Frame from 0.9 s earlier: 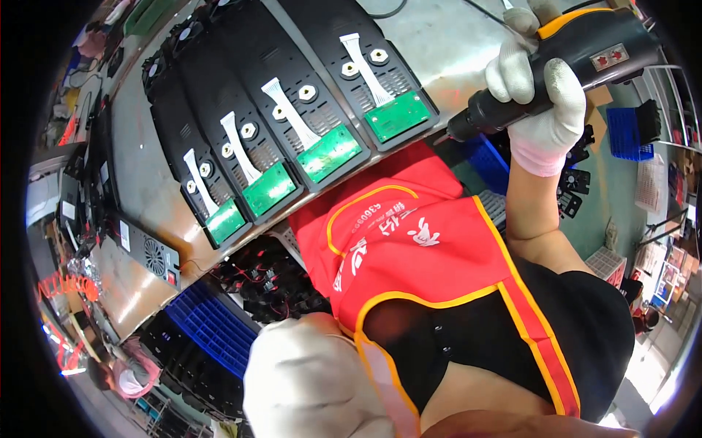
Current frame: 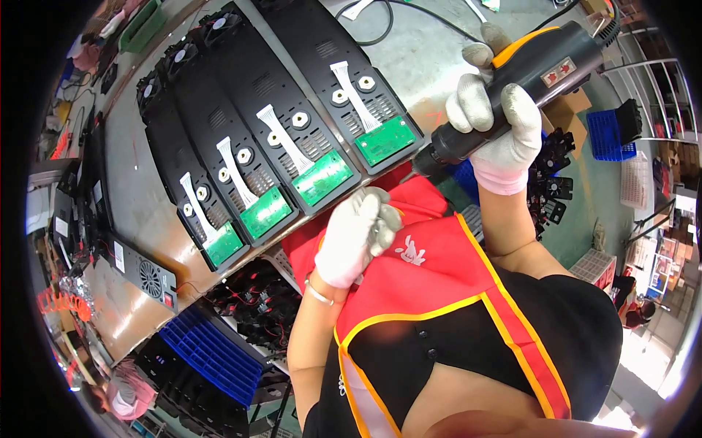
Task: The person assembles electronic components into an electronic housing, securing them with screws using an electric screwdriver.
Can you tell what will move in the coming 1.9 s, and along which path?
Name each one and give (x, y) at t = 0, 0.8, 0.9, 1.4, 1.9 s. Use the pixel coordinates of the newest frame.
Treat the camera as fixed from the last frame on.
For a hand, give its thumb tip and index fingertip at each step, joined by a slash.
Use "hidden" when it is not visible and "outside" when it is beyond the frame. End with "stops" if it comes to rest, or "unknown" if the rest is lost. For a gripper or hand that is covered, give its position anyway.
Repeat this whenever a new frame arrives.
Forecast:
black and orange electric screwdriver: (518, 88) (487, 108) (488, 111) (488, 113) (490, 117)
left hand: (373, 194)/(387, 204) (373, 203)/(392, 208) (372, 203)/(391, 211) (372, 201)/(385, 193) (374, 209)/(384, 206)
right hand: (523, 97)/(486, 29) (483, 125)/(444, 45) (481, 129)/(446, 50) (480, 125)/(449, 46) (486, 132)/(452, 46)

